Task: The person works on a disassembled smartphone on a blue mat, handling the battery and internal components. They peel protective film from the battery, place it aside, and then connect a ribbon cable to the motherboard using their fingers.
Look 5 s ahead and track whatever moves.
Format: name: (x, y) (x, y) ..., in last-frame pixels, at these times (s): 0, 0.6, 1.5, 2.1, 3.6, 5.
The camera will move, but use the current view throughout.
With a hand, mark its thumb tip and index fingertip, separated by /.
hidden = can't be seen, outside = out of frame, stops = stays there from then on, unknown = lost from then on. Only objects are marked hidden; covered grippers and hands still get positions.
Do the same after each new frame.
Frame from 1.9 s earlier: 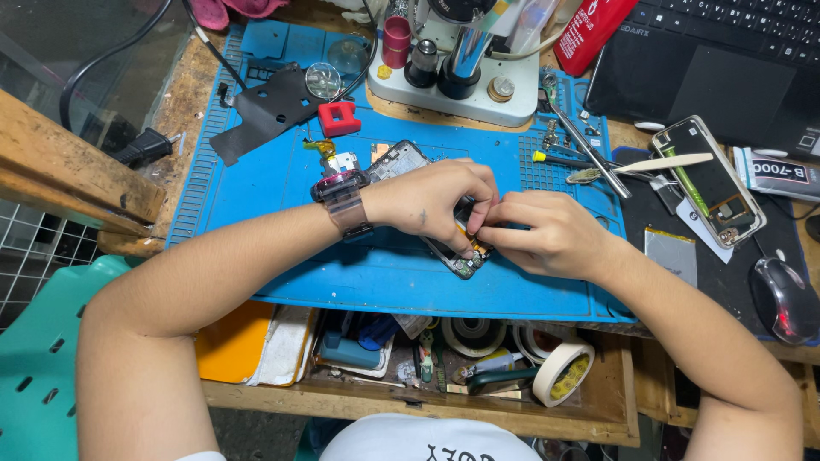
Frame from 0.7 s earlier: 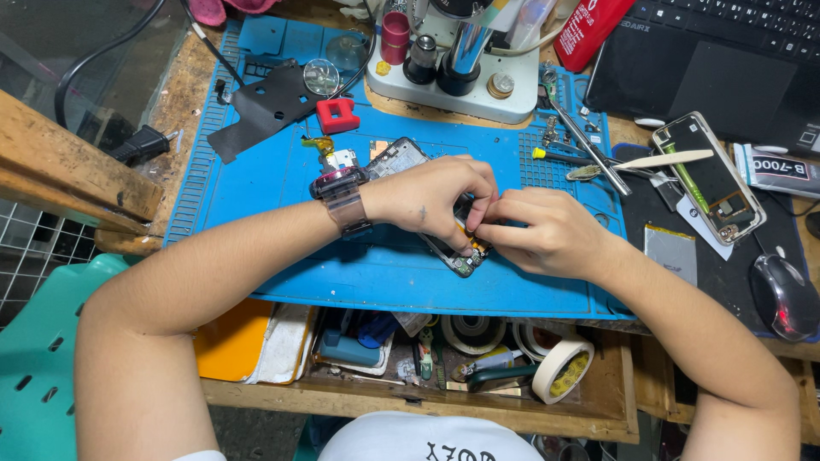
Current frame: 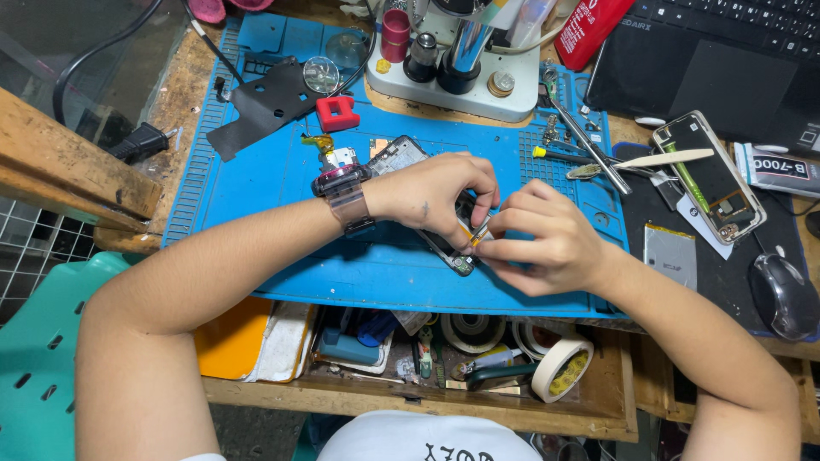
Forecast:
right hand: (493, 264)/(486, 251) (478, 259)/(470, 257) (477, 265)/(466, 255) (478, 263)/(471, 258) (486, 263)/(478, 254) (481, 267)/(471, 257)

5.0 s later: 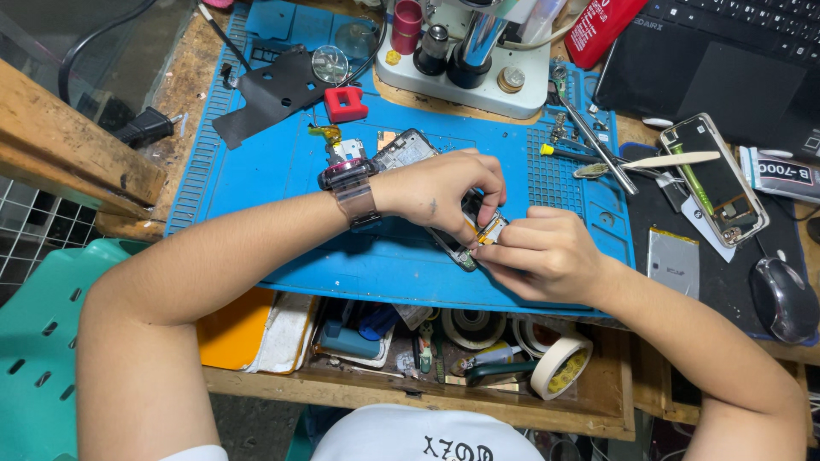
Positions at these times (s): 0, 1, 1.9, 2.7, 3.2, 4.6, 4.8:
smartphone chassis with orange ribbon cable: (434, 200) (453, 223) (463, 233) (463, 229) (466, 226) (471, 227) (487, 228)
small charging circuit board: (491, 232) (511, 241) (527, 247) hidden hidden (552, 246) (552, 246)
left hand: (471, 250)/(475, 220) (441, 256)/(465, 192) (465, 279)/(497, 204) (485, 273)/(493, 203) (497, 275)/(488, 209) (428, 261)/(481, 187) (443, 262)/(500, 183)
right hand: (487, 264)/(477, 254) (518, 269)/(510, 192) (517, 262)/(522, 216) (502, 281)/(526, 223) (497, 294)/(526, 236) (531, 279)/(539, 181) (530, 280)/(535, 171)

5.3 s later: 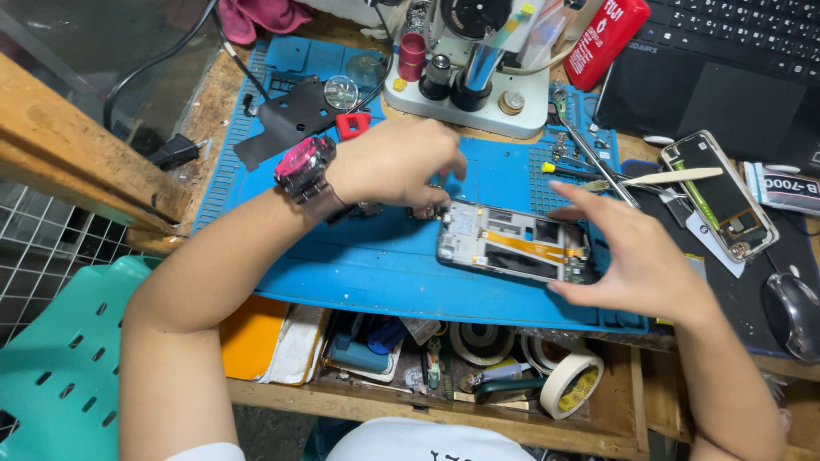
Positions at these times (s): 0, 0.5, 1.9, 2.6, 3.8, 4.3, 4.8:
smartphone chassis with orange ribbon cable: (515, 243) (532, 245) (496, 257) stops
motherboard with copper shielding: (429, 202) (433, 194) (501, 242) (540, 192) (448, 245) stops
small charging circuit board: (577, 257) (598, 259) (554, 278) (554, 278) hidden hidden hidden
left hand: (437, 209)/(455, 178) (414, 219)/(437, 154) (474, 271)/(538, 205) (510, 193)/(517, 188) (450, 212)/(458, 200) (451, 207)/(458, 202) (440, 236)/(457, 205)
right hand: (556, 287)/(557, 182) (577, 290)/(580, 187) (515, 245)/(517, 206) (545, 219)/(530, 163) (472, 287)/(467, 240) (457, 285)/(450, 245) (457, 282)/(461, 242)

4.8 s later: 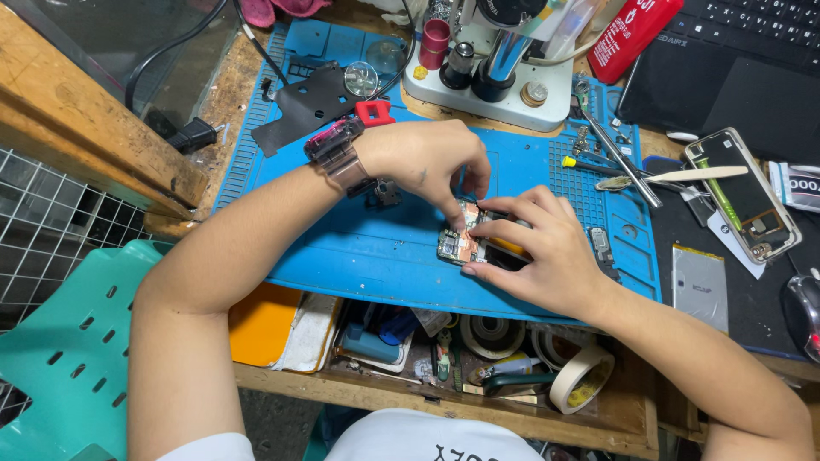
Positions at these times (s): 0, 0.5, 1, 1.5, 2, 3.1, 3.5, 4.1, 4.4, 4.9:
left hand: (454, 228)/(472, 197) (441, 261)/(472, 212) (436, 257)/(483, 196) (443, 240)/(473, 184) (444, 239)/(478, 183) (439, 264)/(475, 193) (438, 265)/(481, 177) (444, 258)/(470, 183) (446, 257)/(471, 184) (447, 257)/(469, 197)
right hand: (470, 275)/(475, 235) (482, 265)/(497, 209) (481, 264)/(495, 211) (476, 272)/(467, 241) (473, 278)/(469, 239) (476, 264)/(493, 208) (480, 261)/(495, 210) (490, 250)/(492, 214) (498, 240)/(492, 216) (497, 234)/(491, 214)

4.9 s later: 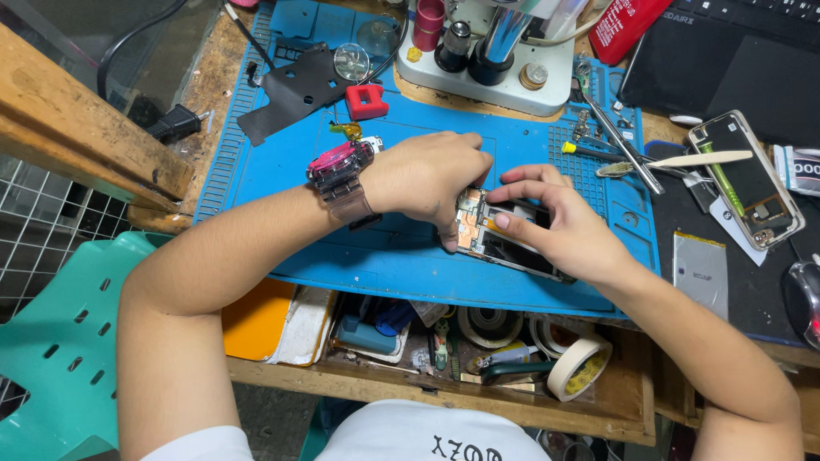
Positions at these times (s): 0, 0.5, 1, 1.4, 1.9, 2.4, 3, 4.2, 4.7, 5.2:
left hand: (446, 249)/(468, 187) (447, 250)/(472, 183) (451, 250)/(472, 188) (453, 249)/(467, 190) (453, 252)/(464, 195) (455, 254)/(473, 181) (453, 247)/(464, 189) (453, 245)/(459, 197) (458, 243)/(467, 200) (457, 197)/(485, 179)
right hand: (497, 226)/(490, 204) (499, 224)/(489, 207) (507, 205)/(488, 214) (494, 204)/(489, 215) (492, 213)/(487, 215) (489, 214)/(487, 214) (499, 201)/(497, 194) (499, 194)/(504, 187) (508, 190)/(493, 186) (505, 191)/(493, 184)

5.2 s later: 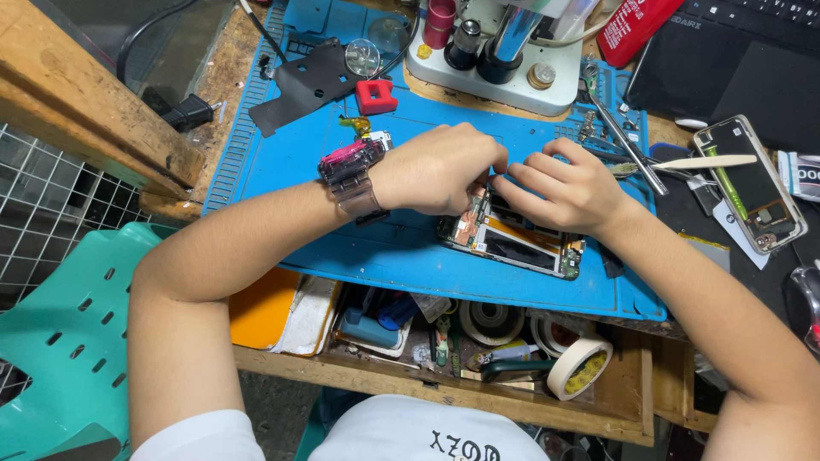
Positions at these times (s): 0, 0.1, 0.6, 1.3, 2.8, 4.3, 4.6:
motherboard with copper shielding: (468, 219) (468, 218) (470, 222) (470, 228) (473, 234) (470, 239) (467, 239)
left hand: (464, 192)/(493, 175) (462, 189)/(496, 171) (468, 204)/(505, 175) (470, 232)/(498, 175) (464, 242)/(503, 186) (441, 259)/(464, 220) (444, 254)/(469, 213)
right hand: (513, 187)/(501, 179) (512, 186)/(501, 178) (514, 189)/(510, 181) (516, 192)/(515, 185) (502, 239)/(499, 220) (506, 210)/(505, 199) (505, 204)/(509, 197)

